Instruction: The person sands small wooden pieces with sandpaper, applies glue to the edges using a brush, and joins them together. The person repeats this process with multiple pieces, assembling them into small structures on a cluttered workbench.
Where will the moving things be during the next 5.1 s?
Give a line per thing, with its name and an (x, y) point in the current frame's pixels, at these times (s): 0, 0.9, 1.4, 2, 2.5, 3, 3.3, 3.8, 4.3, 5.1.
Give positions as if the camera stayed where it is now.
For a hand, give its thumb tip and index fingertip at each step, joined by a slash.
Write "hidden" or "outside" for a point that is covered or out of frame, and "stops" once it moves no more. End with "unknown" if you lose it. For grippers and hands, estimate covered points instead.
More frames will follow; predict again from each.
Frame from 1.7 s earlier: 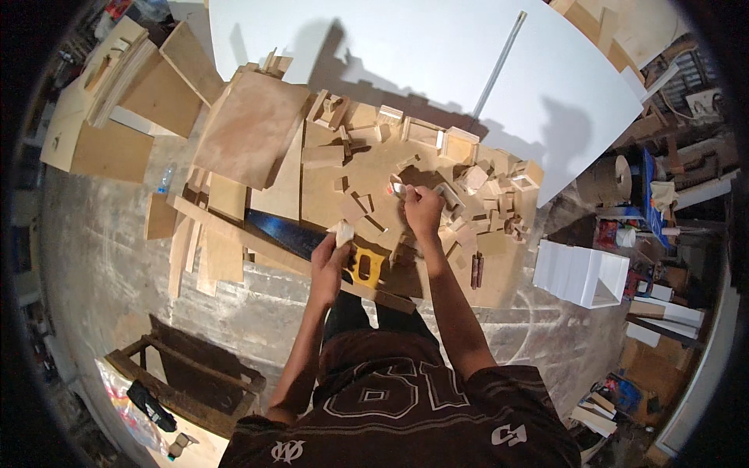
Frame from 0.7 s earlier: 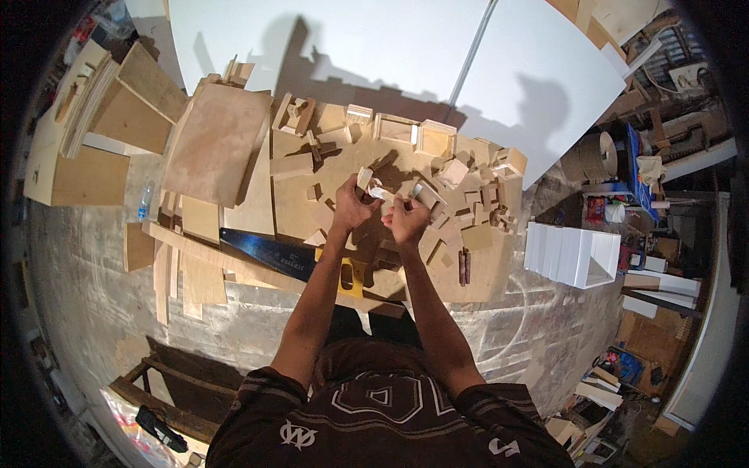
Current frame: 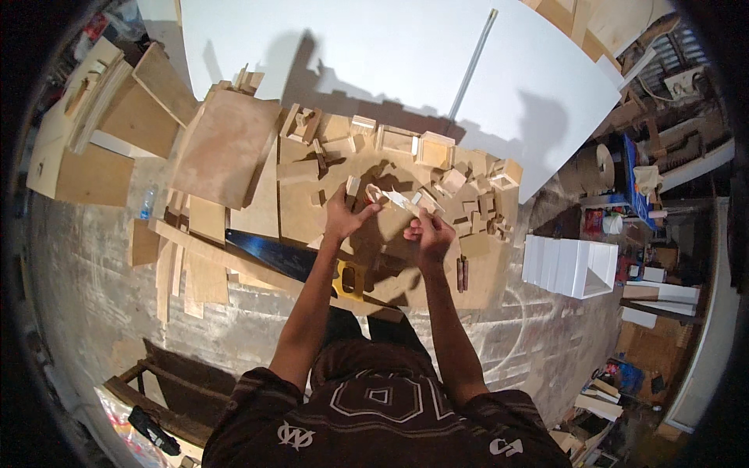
glue-coated wooden spreader stick: (404, 202) (429, 311) (460, 302) (429, 349) (453, 314) (438, 331) (498, 314) (476, 346) (502, 304) (522, 268)
small stack of plywood strips: (352, 187) (365, 314) (372, 335) (376, 368) (379, 377) (388, 363) (386, 325) (384, 334) (416, 330) (461, 331)
left hand: (372, 204)/(359, 186) (354, 304)/(387, 305) (361, 328)/(394, 330) (365, 359)/(395, 361) (368, 369)/(395, 373) (378, 355)/(412, 334) (385, 344)/(394, 298) (401, 361)/(381, 306) (431, 351)/(415, 304) (459, 357)/(461, 326)
right hand: (423, 211)/(417, 217) (474, 334)/(465, 326) (492, 326)/(493, 321) (482, 350)/(477, 353) (493, 331)/(487, 337) (493, 329)/(485, 337) (519, 341)/(521, 323) (497, 369)/(503, 355) (524, 343)/(518, 319) (526, 325)/(521, 292)

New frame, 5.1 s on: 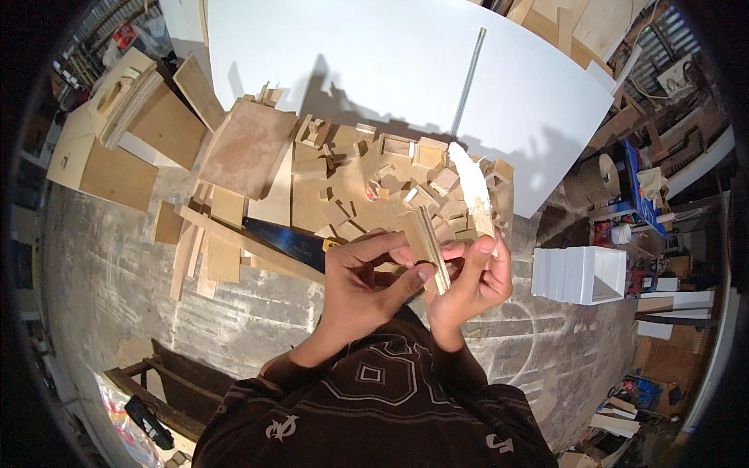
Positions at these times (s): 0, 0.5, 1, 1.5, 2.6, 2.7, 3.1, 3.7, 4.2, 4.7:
glue-coated wooden spreader stick: (474, 193) (456, 196) (446, 194) (440, 193) (460, 188) (465, 188) (480, 195) (469, 207) (446, 238) (453, 265)
small stack of plywood strips: (426, 248) (427, 246) (434, 248) (432, 245) (452, 243) (464, 243) (477, 245) (440, 256) (376, 207) (375, 206)
single thin plywood strip: hidden hidden (419, 253) (412, 249) (399, 265) (393, 268) (393, 230) (374, 215) stops
left hand: (426, 272)/(424, 240) (431, 275)/(426, 237) (428, 277)/(426, 240) (419, 271)/(418, 243) (396, 291)/(420, 259) (383, 289)/(415, 260) (391, 222)/(398, 221) (418, 262)/(421, 230) (369, 217)/(386, 197) (373, 220)/(383, 192)
right hand: (485, 240)/(483, 222) (474, 240)/(477, 224) (475, 229)/(469, 217) (471, 223)/(463, 216) (488, 209)/(480, 207) (494, 208)/(484, 209) (504, 219)/(494, 219) (485, 238)/(481, 229) (461, 261)/(472, 254) (468, 291)/(474, 281)

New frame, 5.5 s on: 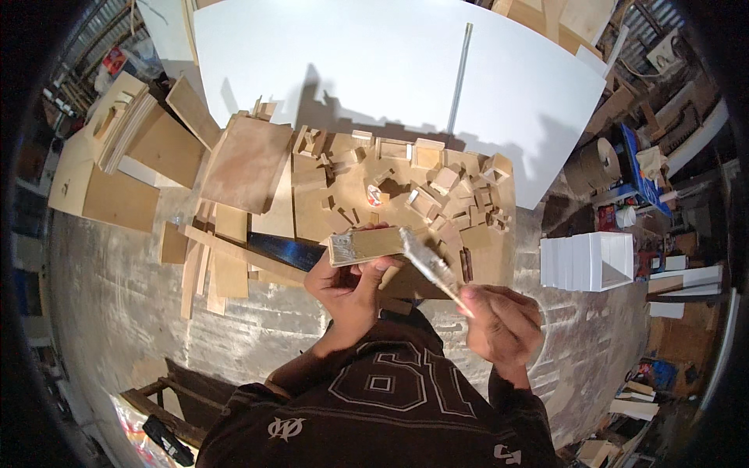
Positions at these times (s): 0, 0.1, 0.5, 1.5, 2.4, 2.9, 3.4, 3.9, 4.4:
glue-coated wooden spreader stick: (433, 269) (427, 259) (436, 283) (460, 262) (448, 231) (441, 219) (435, 221) (398, 266) (377, 272)
small stack of plywood strips: (369, 245) (370, 254) (374, 249) (386, 249) (357, 235) (367, 241) (351, 221) (324, 244) (314, 264)
left hand: (387, 256)/(369, 229) (385, 260)/(368, 234) (383, 266)/(378, 236) (384, 268)/(392, 236) (366, 250)/(358, 235) (379, 247)/(367, 235) (346, 226)/(354, 206) (307, 225)/(314, 236) (298, 262)/(302, 258)
right hand: (458, 298)/(466, 281) (456, 301)/(460, 284) (480, 288)/(473, 290) (494, 249)/(489, 268) (483, 239)/(473, 242) (475, 230)/(463, 234) (466, 245)/(464, 232) (428, 293)/(441, 271) (416, 293)/(418, 279)

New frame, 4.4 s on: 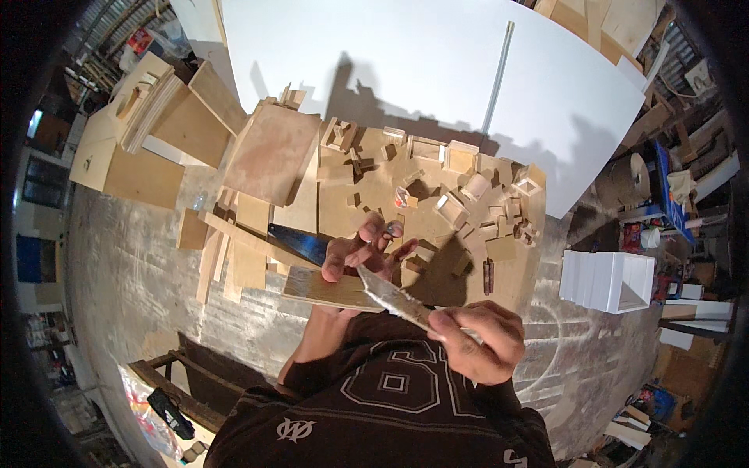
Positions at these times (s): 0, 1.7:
glue-coated wooden spreader stick: (398, 302) (413, 200)
small stack of plywood strips: (332, 289) (303, 291)
left hand: (316, 286)/(320, 282) (299, 289)/(299, 286)
right hand: (434, 326)/(439, 317) (421, 202)/(425, 205)

